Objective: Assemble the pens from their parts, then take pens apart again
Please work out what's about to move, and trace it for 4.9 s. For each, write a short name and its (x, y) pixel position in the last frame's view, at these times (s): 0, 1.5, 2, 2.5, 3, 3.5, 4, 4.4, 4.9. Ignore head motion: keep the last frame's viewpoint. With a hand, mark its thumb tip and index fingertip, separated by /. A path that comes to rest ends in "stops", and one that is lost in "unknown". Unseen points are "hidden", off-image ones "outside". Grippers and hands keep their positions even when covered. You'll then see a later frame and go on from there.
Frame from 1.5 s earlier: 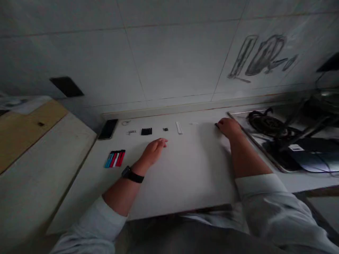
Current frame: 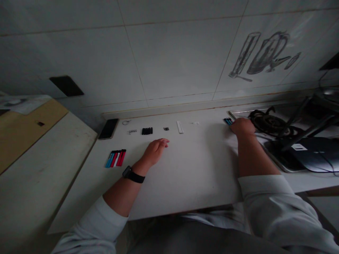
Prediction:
red pen barrel with black clicker: (121, 158) (121, 158) (121, 158) (121, 158) (121, 158) (121, 158) (121, 158) (140, 151) (166, 150)
left hand: (165, 141)/(169, 143) (165, 141)/(170, 143) (166, 141)/(170, 143) (168, 146)/(170, 144) (167, 145)/(167, 147) (122, 146)/(121, 147) (123, 156)/(120, 158) (143, 153)/(141, 154) (170, 152)/(171, 149)

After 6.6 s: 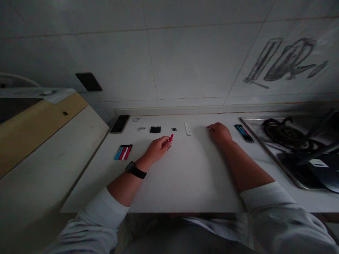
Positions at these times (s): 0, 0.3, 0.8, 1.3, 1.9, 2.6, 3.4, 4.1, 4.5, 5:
red pen barrel with black clicker: (171, 140) (170, 140) (171, 140) (174, 145) (174, 145) (188, 138) (195, 147) hidden hidden hidden
small white plastic click insert: hidden hidden (206, 131) (183, 138) (180, 141) hidden hidden hidden hidden hidden
left hand: (172, 143)/(172, 142) (171, 143)/(172, 143) (172, 144)/(172, 145) (176, 149)/(175, 147) (176, 150)/(176, 147) (174, 147)/(174, 144) (165, 141)/(166, 138) (140, 134)/(142, 129) (144, 136)/(145, 136) (147, 135)/(149, 135)
right hand: (212, 130)/(208, 128) (210, 130)/(207, 129) (208, 132)/(206, 133) (184, 137)/(185, 138) (180, 143)/(180, 140) (189, 132)/(189, 131) (194, 148)/(195, 147) (180, 139)/(180, 140) (166, 133)/(162, 129) (165, 131)/(164, 133)

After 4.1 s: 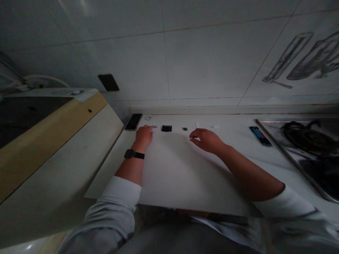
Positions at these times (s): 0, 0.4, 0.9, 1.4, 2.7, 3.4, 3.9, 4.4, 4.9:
black pen grip section: (171, 128) (171, 128) (173, 131) (192, 136) (191, 139) stops
silver pen tip cone: hidden hidden hidden (176, 132) (186, 140) stops
left hand: (152, 132)/(153, 127) (155, 134)/(157, 134) (159, 133)/(160, 133) (177, 133)/(176, 132) (185, 140)/(184, 142) (185, 141)/(185, 141) stops
right hand: (192, 139)/(191, 139) (177, 132)/(173, 128) (176, 131)/(175, 132) (192, 137)/(189, 136) (194, 142)/(192, 141) (195, 141)/(194, 141) (194, 143)/(193, 140) (194, 142)/(193, 143) (194, 142)/(194, 144)

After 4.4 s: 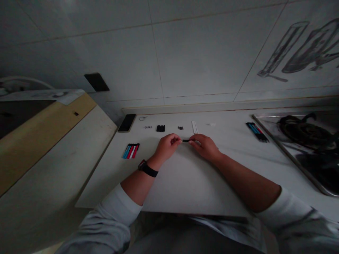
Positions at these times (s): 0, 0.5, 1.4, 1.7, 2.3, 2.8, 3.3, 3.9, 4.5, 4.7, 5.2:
black pen grip section: (186, 140) (187, 142) (180, 136) (180, 136) (180, 136) (180, 136) (180, 136) (181, 136) (183, 139) stops
small pen spring: hidden hidden (184, 128) (185, 128) (192, 127) (191, 129) (188, 131) (197, 142) (191, 138) (190, 138) (189, 139)
right hand: (190, 142)/(189, 142) (190, 141)/(190, 144) (188, 131)/(183, 128) (189, 130)/(184, 128) (195, 129)/(191, 128) (192, 126)/(191, 127) (189, 129)/(188, 131) (196, 137)/(195, 136) (194, 138)/(192, 139) (192, 138)/(190, 140) (192, 139)/(190, 139)

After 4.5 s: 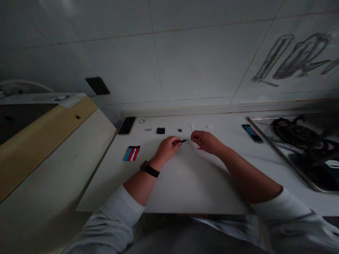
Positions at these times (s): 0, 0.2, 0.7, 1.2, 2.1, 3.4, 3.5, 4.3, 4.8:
white pen ink refill: hidden hidden hidden hidden (195, 130) (195, 137) (195, 137) (194, 139) (193, 139)
right hand: (194, 140)/(192, 141) (192, 140)/(190, 141) (192, 141)/(190, 141) (191, 144)/(187, 143) (202, 136)/(196, 133) (196, 144)/(195, 146) (195, 144)/(194, 146) (199, 140)/(195, 140) (196, 140)/(195, 141)

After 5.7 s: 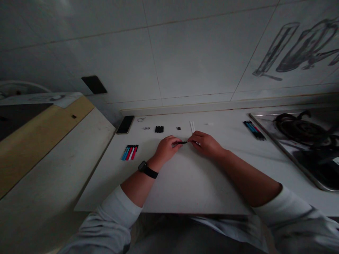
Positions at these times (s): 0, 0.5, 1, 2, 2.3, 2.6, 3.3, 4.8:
red pen barrel with black clicker: hidden hidden (204, 150) (201, 134) (201, 135) (203, 132) (198, 138) (196, 142)
white pen ink refill: (190, 142) (191, 143) (190, 137) (189, 137) (189, 136) (190, 135) (189, 138) hidden
right hand: (192, 142)/(188, 143) (189, 147)/(183, 140) (203, 150)/(202, 148) (199, 136)/(196, 136) (199, 135)/(197, 135) (200, 134)/(198, 134) (196, 139)/(193, 139) (193, 142)/(190, 143)

